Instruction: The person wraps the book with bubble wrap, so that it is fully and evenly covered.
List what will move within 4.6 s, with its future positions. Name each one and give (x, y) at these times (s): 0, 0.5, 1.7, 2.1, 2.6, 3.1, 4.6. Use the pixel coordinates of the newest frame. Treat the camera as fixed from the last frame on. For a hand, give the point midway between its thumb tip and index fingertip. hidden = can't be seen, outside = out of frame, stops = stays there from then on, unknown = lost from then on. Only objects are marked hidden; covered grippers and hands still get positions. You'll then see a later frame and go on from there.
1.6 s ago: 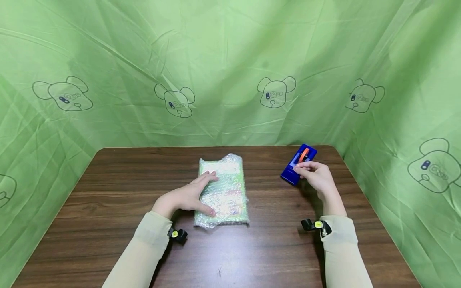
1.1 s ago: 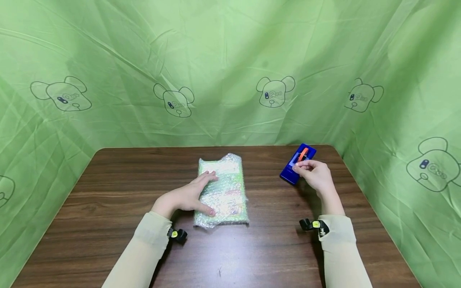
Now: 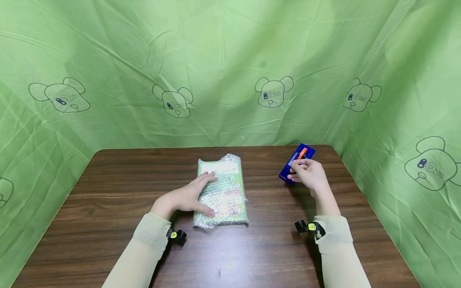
piece of clear tape: (292, 162) (292, 163) (292, 170) (291, 171) (291, 172) (290, 173) (286, 182)
right hand: (292, 163) (290, 168) (287, 176) (288, 177) (289, 178) (290, 179) (287, 189)

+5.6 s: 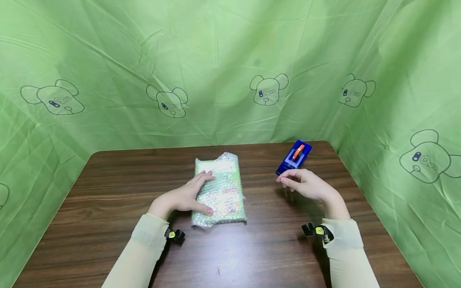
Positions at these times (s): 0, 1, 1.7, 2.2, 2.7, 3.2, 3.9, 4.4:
piece of clear tape: (279, 179) (246, 182) (223, 174) (221, 175) (222, 175) (223, 175) hidden hidden
right hand: (280, 182) (246, 189) (224, 180) (222, 180) (223, 180) (225, 179) (228, 174) (231, 174)

